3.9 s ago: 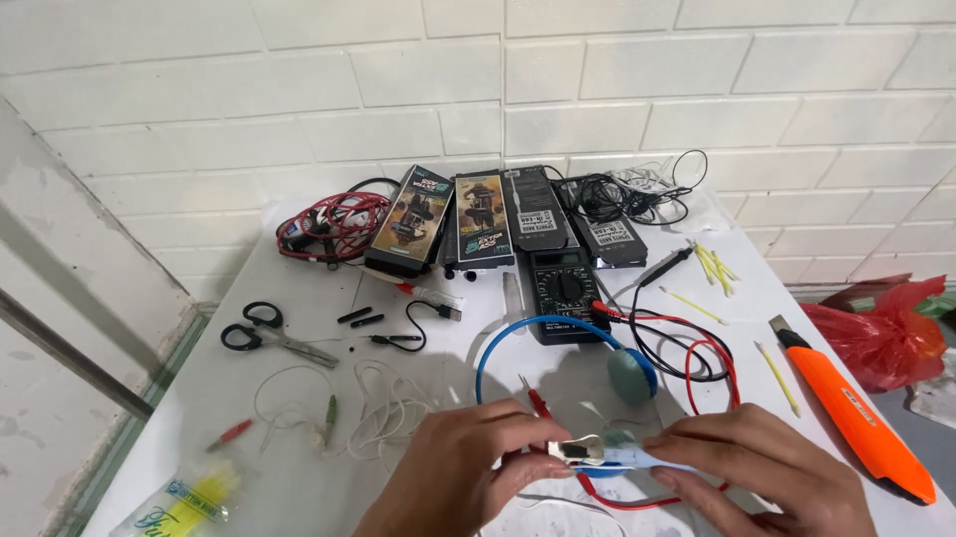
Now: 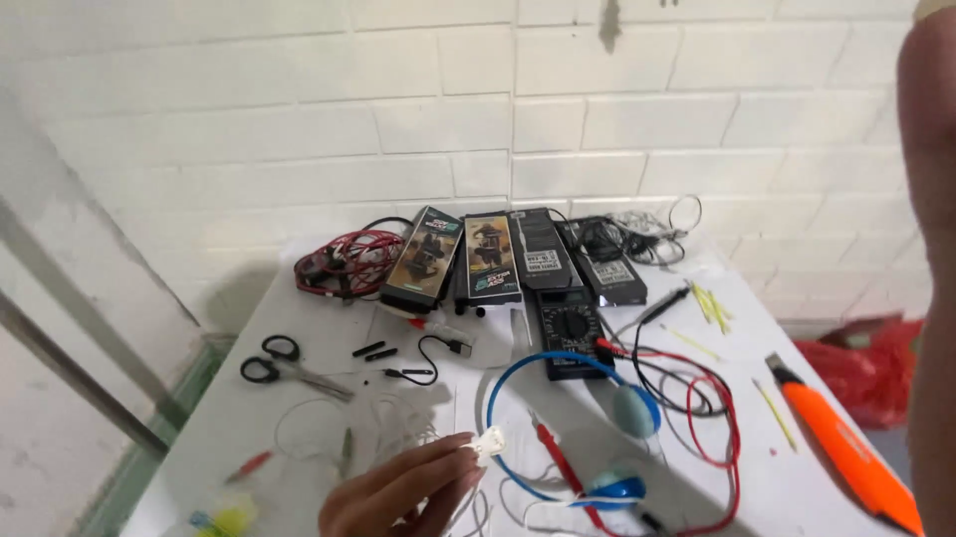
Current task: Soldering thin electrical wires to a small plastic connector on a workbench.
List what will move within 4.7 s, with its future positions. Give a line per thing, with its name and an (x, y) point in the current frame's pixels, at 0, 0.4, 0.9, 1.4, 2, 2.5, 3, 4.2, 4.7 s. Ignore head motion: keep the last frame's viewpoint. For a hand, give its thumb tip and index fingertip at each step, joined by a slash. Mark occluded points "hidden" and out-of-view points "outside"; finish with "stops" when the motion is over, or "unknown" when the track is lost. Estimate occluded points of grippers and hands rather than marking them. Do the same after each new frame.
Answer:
light blue pen-shaped cleaning brush: hidden hidden hidden (681, 382) (651, 466) (655, 468) (649, 474) (665, 482) (648, 479)
small white plastic connector piece: (484, 445) (496, 444) (537, 454) (546, 447) (558, 438) (567, 442) (565, 454) stops
left hand: (466, 466)/(468, 460) (488, 536)/(502, 476) (517, 504)/(532, 488) unknown

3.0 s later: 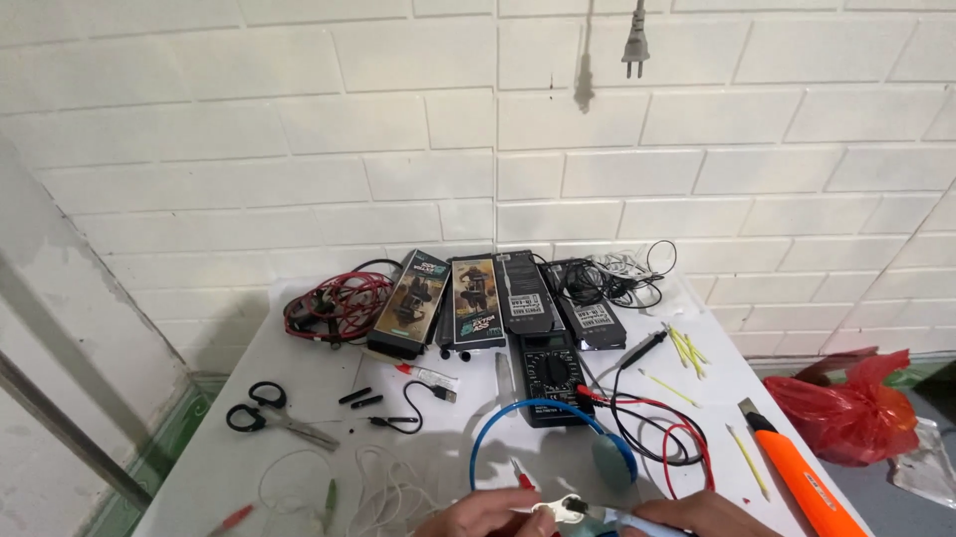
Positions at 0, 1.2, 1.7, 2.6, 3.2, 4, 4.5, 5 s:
light blue pen-shaped cleaning brush: (645, 524) (658, 536) outside (658, 532) (644, 535) (637, 532) (674, 536) outside
small white plastic connector piece: (559, 512) (567, 515) (560, 515) (570, 531) stops
left hand: (551, 527)/(548, 498) (564, 522)/(557, 499) (555, 519)/(548, 498) outside/(561, 521) (562, 536)/(558, 522) (554, 532)/(552, 517) (558, 535)/(552, 524) outside/(557, 524)
right hand: outside/(622, 523) (633, 532)/(639, 532) outside/(624, 529) outside/(656, 525) outside outside outside/(662, 522) outside/(656, 534)

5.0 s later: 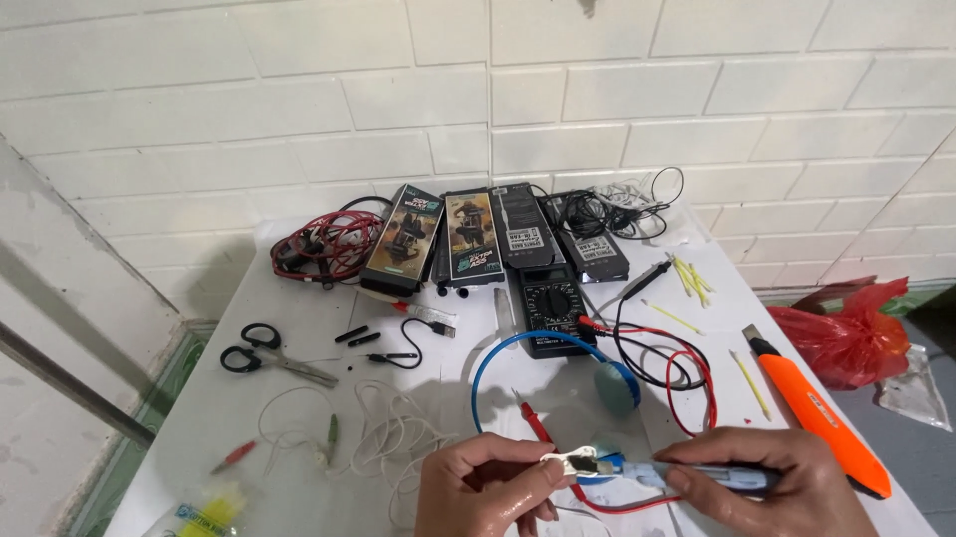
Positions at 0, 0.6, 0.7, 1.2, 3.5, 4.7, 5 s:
light blue pen-shaped cleaning brush: (675, 473) (671, 469) (671, 469) (678, 463) hidden (633, 469) (634, 455)
small white plastic connector piece: (569, 462) (572, 472) (572, 473) (574, 470) outside (531, 503) (536, 508)
left hand: (566, 468)/(562, 454) (569, 477)/(567, 459) (568, 476)/(566, 459) (566, 472)/(564, 458) outside (506, 520)/(516, 530) (510, 525)/(525, 524)
right hand: (671, 480)/(660, 461) (670, 473)/(658, 461) (668, 474)/(656, 461) (684, 467)/(669, 450) (854, 432)/(791, 431) (630, 485)/(614, 464) (637, 470)/(624, 447)

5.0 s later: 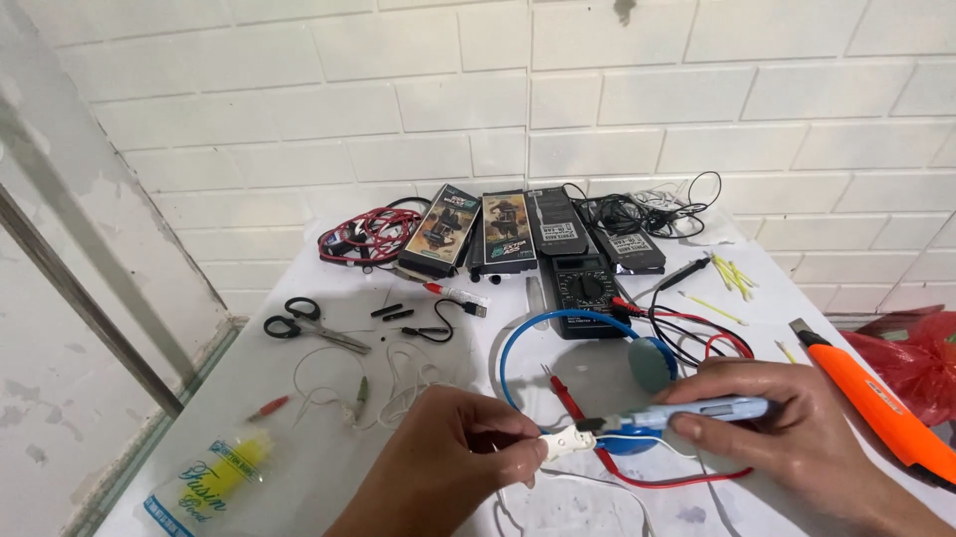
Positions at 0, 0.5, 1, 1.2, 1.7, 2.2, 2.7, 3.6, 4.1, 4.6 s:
light blue pen-shaped cleaning brush: (672, 416) (686, 418) (703, 427) (697, 430) (693, 422) (711, 426) (727, 426) (721, 424) (702, 400) (746, 371)
small white plastic connector piece: (566, 442) (581, 456) (590, 456) (586, 452) (589, 452) (593, 453) (600, 458) (596, 457) (586, 392) (589, 379)
left hand: (538, 454)/(554, 461) (554, 468)/(560, 484) (567, 468)/(559, 483) (564, 463)/(578, 464) (577, 463)/(576, 463) (569, 469)/(571, 479) (574, 468)/(572, 483) (577, 468)/(563, 477) (575, 415)/(576, 413) (579, 402)/(574, 404)
right hand: (676, 431)/(661, 409) (691, 432)/(673, 411) (694, 435)/(680, 414) (691, 434)/(676, 416) (703, 430)/(688, 414) (711, 440)/(697, 419) (722, 444)/(709, 419) (717, 432)/(700, 403) (684, 400)/(682, 375) (725, 392)/(716, 354)

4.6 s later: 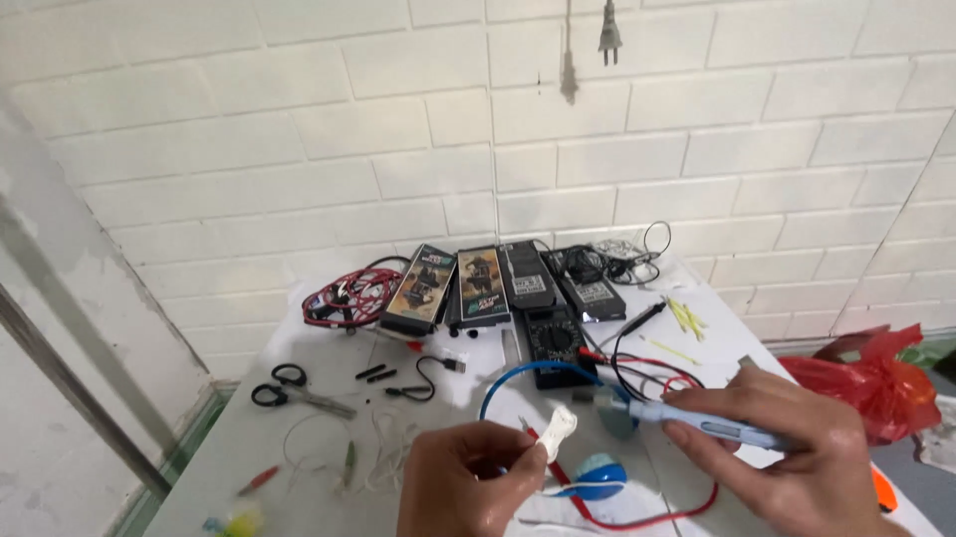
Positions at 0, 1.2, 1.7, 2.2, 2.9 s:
light blue pen-shaped cleaning brush: (681, 419) (668, 425) (645, 434) (657, 430) (645, 435)
small white plastic connector piece: (556, 433) (543, 434) (542, 432) (545, 430) (534, 428)
left hand: (548, 455)/(544, 456) (537, 454)/(535, 456) (533, 451)/(534, 449) (537, 446)/(537, 447) (526, 449)/(528, 446)
right hand: (667, 438)/(656, 406) (647, 444)/(638, 413) (642, 441)/(631, 406) (639, 438)/(636, 409) (628, 436)/(622, 407)

